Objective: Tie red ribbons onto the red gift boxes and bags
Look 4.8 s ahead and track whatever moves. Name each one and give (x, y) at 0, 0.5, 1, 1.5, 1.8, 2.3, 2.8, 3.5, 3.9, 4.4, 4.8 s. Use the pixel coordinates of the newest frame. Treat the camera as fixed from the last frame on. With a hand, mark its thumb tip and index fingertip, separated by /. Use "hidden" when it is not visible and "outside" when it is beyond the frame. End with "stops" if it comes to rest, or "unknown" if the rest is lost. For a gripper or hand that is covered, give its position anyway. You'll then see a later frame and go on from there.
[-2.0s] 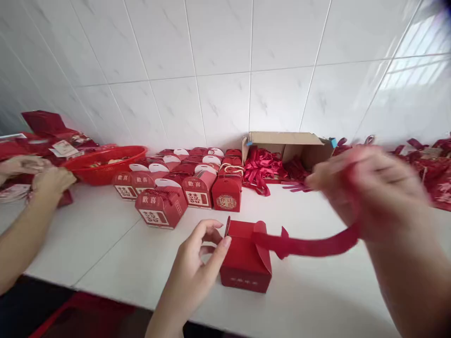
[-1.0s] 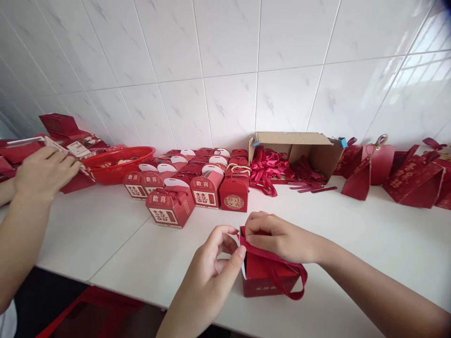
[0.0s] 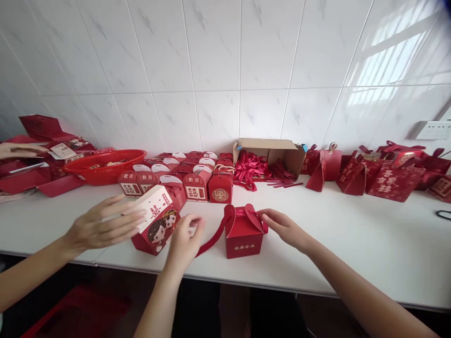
red satin ribbon: (220, 233) (262, 218) (255, 220) (257, 222) (249, 219) (245, 219) (256, 214) (262, 205) (262, 200) (253, 192) (252, 192)
left hand: (205, 221)/(203, 222) (231, 216)/(219, 228) (229, 215)/(214, 224) (230, 224)/(213, 236) (215, 227)/(211, 231) (213, 243)/(213, 231) (210, 204)/(210, 199) (228, 166)/(230, 166) (234, 149)/(241, 148) (233, 149)/(246, 157) (241, 147)/(253, 153)
right hand: (262, 214)/(256, 217) (265, 213)/(272, 226) (268, 218)/(279, 223) (263, 222)/(262, 226) (272, 218)/(269, 217) (274, 224)/(271, 249) (286, 195)/(278, 196) (280, 165)/(276, 169) (274, 148)/(267, 155) (252, 147)/(248, 156) (254, 147)/(245, 151)

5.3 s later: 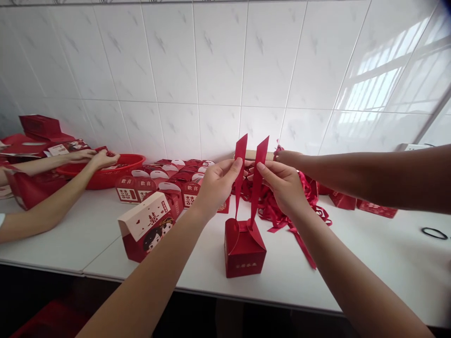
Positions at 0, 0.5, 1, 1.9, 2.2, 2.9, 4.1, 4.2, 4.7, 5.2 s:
red satin ribbon: (254, 205) (254, 194) (246, 193) (244, 226) (245, 231) (247, 233) (261, 217) (259, 220) (249, 226) (241, 225)
left hand: (244, 157)/(254, 162) (257, 167)/(247, 152) (242, 173)/(241, 165) (189, 211)/(196, 207) (202, 227)/(206, 228) (245, 232)/(231, 241) (249, 216)/(245, 210) (249, 215)/(243, 209) (239, 223)/(228, 223) (238, 225)/(225, 238)
right hand: (259, 165)/(251, 167) (258, 168)/(253, 169) (256, 181)/(244, 183) (307, 224)/(318, 238) (295, 222)/(294, 219) (258, 227)/(270, 242) (274, 218)/(270, 222) (266, 224)/(260, 218) (252, 223)/(250, 232) (248, 226)/(247, 231)

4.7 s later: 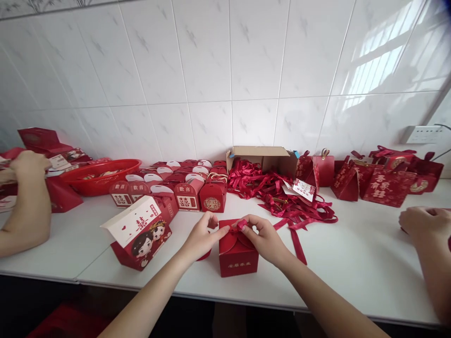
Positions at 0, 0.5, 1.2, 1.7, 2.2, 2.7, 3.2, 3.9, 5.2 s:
red square gift box with gold lettering: (237, 252) (238, 255) (238, 255) (238, 255) (238, 255) (237, 257) (235, 264) stops
red satin ribbon: (238, 226) (229, 226) (237, 218) (231, 227) (235, 226) (234, 222) (236, 245) (226, 254) (235, 248)
left hand: (228, 224)/(217, 224) (223, 227)/(211, 241) (238, 224)/(234, 218) (233, 230)/(229, 231) (230, 228)/(230, 230) (231, 225)/(230, 224) (231, 238)/(236, 238) (223, 238)/(231, 244) (234, 235)/(220, 238)
right hand: (240, 224)/(239, 233) (236, 226)/(236, 232) (235, 226)/(240, 243) (238, 228)/(235, 227) (238, 229)/(236, 234) (233, 225)/(232, 237) (253, 241)/(247, 235) (245, 246)/(224, 252) (244, 242)/(239, 246)

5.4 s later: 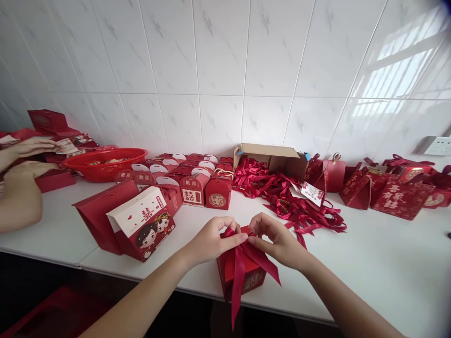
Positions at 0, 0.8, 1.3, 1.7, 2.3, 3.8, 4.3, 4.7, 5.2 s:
red square gift box with gold lettering: (241, 265) (241, 267) (242, 266) (243, 267) (243, 266) (259, 268) (336, 235) (377, 217) (377, 217)
red satin ribbon: (242, 248) (244, 248) (245, 245) (244, 249) (245, 245) (259, 252) (337, 221) (380, 204) (380, 204)
white printed cards: (310, 193) (310, 193) (310, 193) (310, 193) (310, 193) (310, 193) (310, 193) (310, 193) (306, 180)
left hand: (247, 234)/(229, 238) (249, 239)/(235, 244) (249, 237)/(234, 245) (251, 241)/(227, 244) (250, 242)/(235, 241) (246, 240)/(240, 218) (228, 254)/(230, 236) (227, 256)/(230, 241) (228, 256)/(230, 242)
right hand: (249, 238)/(251, 234) (253, 232)/(260, 228) (254, 235)/(261, 225) (257, 233)/(267, 228) (259, 233)/(260, 232) (279, 308)/(278, 226) unknown

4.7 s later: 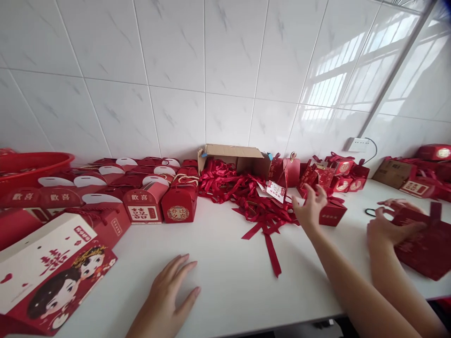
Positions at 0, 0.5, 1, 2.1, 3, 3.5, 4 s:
white printed cards: (273, 192) (271, 182) (232, 188) (209, 214) stops
handful of red ribbons: hidden hidden hidden hidden (272, 191) (254, 162) (194, 247)
right hand: (295, 196)/(306, 187) (279, 182)/(276, 183) (242, 195)/(238, 192) (272, 169)/(271, 172) (269, 187)/(269, 185) (252, 151)/(250, 150) (211, 201)/(212, 201)

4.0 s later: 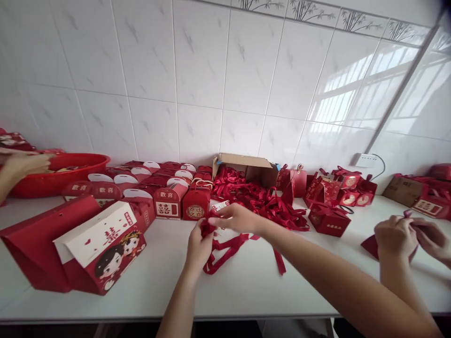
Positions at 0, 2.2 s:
right hand: (228, 199)/(229, 200) (285, 208)/(287, 207)

